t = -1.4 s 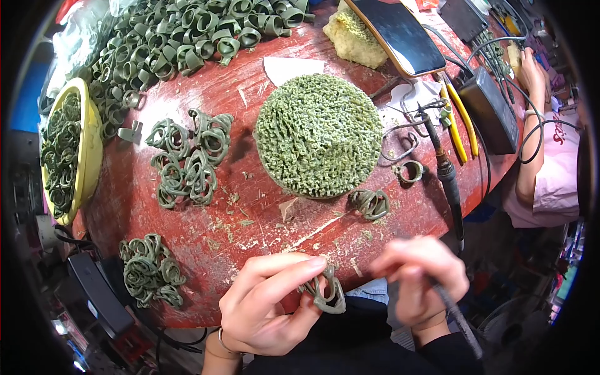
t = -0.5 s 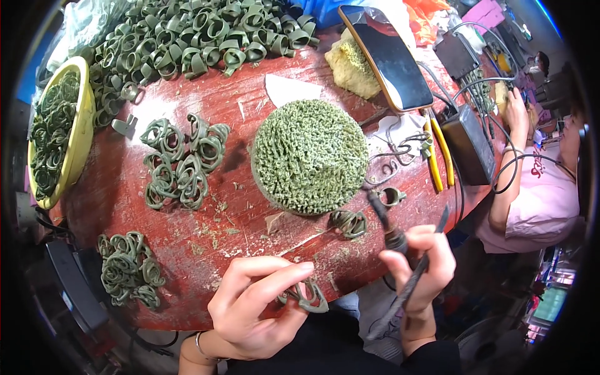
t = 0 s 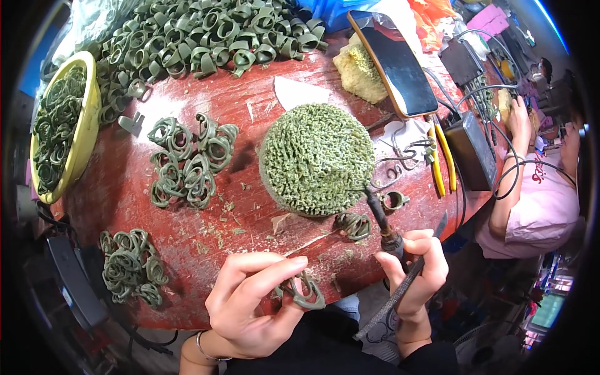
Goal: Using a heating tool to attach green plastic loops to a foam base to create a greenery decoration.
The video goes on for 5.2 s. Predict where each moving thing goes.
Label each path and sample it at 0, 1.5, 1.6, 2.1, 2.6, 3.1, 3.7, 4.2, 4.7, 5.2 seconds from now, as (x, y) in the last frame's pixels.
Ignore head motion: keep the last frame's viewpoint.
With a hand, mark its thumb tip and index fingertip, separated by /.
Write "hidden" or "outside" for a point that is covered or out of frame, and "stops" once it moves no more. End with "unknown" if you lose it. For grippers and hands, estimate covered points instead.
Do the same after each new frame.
black soldering iron: (391, 242) (363, 291) (364, 292) (365, 292) (363, 291) (365, 290) stops
flat knife with black wrapped handle: (404, 286) (392, 311) stops
right hand: (378, 255)/(408, 253) (345, 310)/(378, 286) stops

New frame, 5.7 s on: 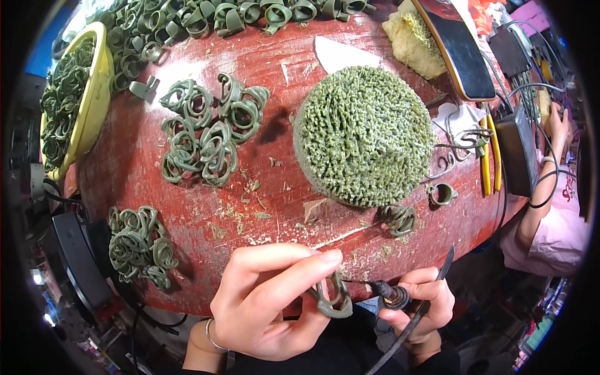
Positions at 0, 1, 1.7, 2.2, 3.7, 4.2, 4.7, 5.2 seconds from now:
green looped plastic piece: (333, 296) (337, 288) (323, 287) stops
black soldering iron: (395, 296) (402, 294) (459, 247) (394, 290) stops
flat knife with black wrapped handle: (418, 316) (429, 306) (455, 300) (415, 313) stops
left hand: (318, 289)/(327, 254) (331, 280)/(327, 248) (318, 280)/(321, 254) (315, 270)/(320, 243) (320, 268)/(318, 250) (320, 272)/(316, 250) (313, 278)/(318, 244) (312, 281)/(320, 245)
right hand: (369, 313)/(409, 288) (380, 313)/(417, 288) (434, 259)/(466, 249) (370, 307)/(410, 286) stops

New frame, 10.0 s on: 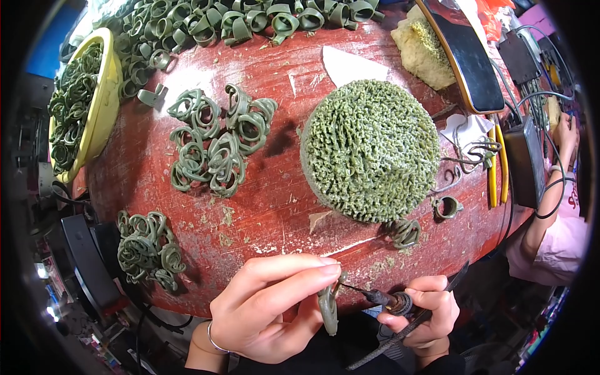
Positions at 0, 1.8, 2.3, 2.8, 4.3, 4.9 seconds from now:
green looped plastic piece: (328, 306) (311, 285) hidden hidden (334, 309) (349, 317)
black soldering iron: (398, 303) (482, 199) stops
flat knife with black wrapped handle: (417, 321) (402, 328) (432, 277) hidden (388, 333) (407, 336)
left hand: (315, 298)/(328, 269) (346, 269)/(355, 248) (414, 323)/(428, 311) (366, 326)/(375, 323) (310, 301)/(309, 282) (316, 322)/(318, 300)
right hand: (369, 321)/(415, 299) (385, 317)/(392, 297) (323, 315)/(313, 308) (461, 211)/(435, 210) (307, 346)/(362, 317) (339, 321)/(376, 305)

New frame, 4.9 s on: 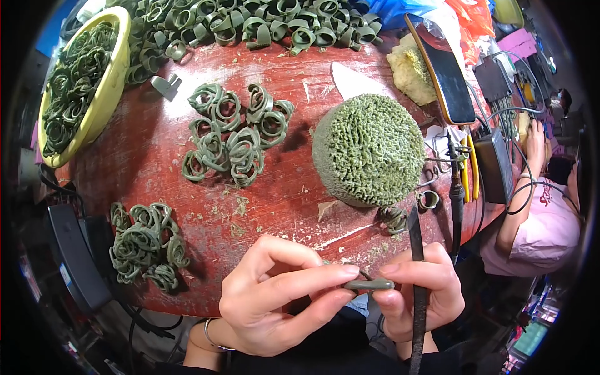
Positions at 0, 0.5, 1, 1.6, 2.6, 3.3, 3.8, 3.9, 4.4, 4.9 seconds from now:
green looped plastic piece: (368, 283) (356, 277) (354, 274) (353, 273) (371, 282) (374, 289) (376, 288) (375, 287) (375, 286) (388, 297)
flat knife with black wrapped handle: (419, 291) (426, 297) (437, 296) (442, 298) (473, 284) (467, 276) (468, 284) (465, 290) (470, 277) (496, 286)
left hand: (340, 293)/(340, 271) (332, 294)/(335, 266) (332, 287)/(322, 269) (332, 285)/(322, 269) (342, 281)/(343, 262) (348, 281)/(357, 274) (349, 280)/(358, 273) (348, 279)/(357, 272) (354, 281)/(359, 271) (372, 290)/(372, 280)
right hand: (357, 292)/(391, 266) (429, 305)/(432, 261) (434, 318)/(417, 276) (439, 319)/(417, 286) (460, 305)/(445, 274) (442, 300)/(417, 281) (433, 307)/(414, 287) (432, 310)/(415, 286) (450, 298)/(420, 276) (503, 305)/(480, 284)

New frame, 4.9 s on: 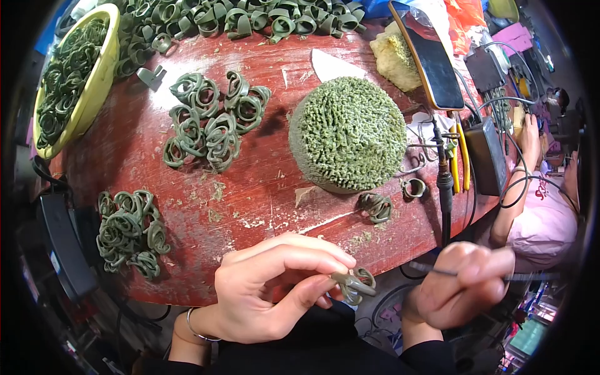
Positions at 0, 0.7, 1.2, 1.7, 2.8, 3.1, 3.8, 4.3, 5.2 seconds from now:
green looped plastic piece: (355, 284) (345, 283) (345, 287) (348, 293) (324, 305) (334, 320) (324, 320) (319, 324) (334, 317)
flat knife with black wrapped handle: (478, 276) (389, 339) (380, 342) (375, 340) (437, 323) (436, 328) (424, 284) (404, 278) (422, 306)
left hand: (337, 276)/(338, 266) (320, 276)/(322, 266) (320, 282)/(321, 268) (322, 283)/(321, 268) (290, 300)/(293, 284) (291, 316)/(299, 301) (306, 320)/(298, 295) (296, 321)/(298, 296) (314, 316)/(312, 292)
right hand: (487, 297)/(460, 273) (352, 362)/(367, 310) (343, 367)/(362, 323) outside/(366, 332) (431, 335)/(412, 316) (414, 326)/(401, 323) (434, 292)/(399, 288) (421, 286)/(381, 287) (432, 322)/(402, 302)

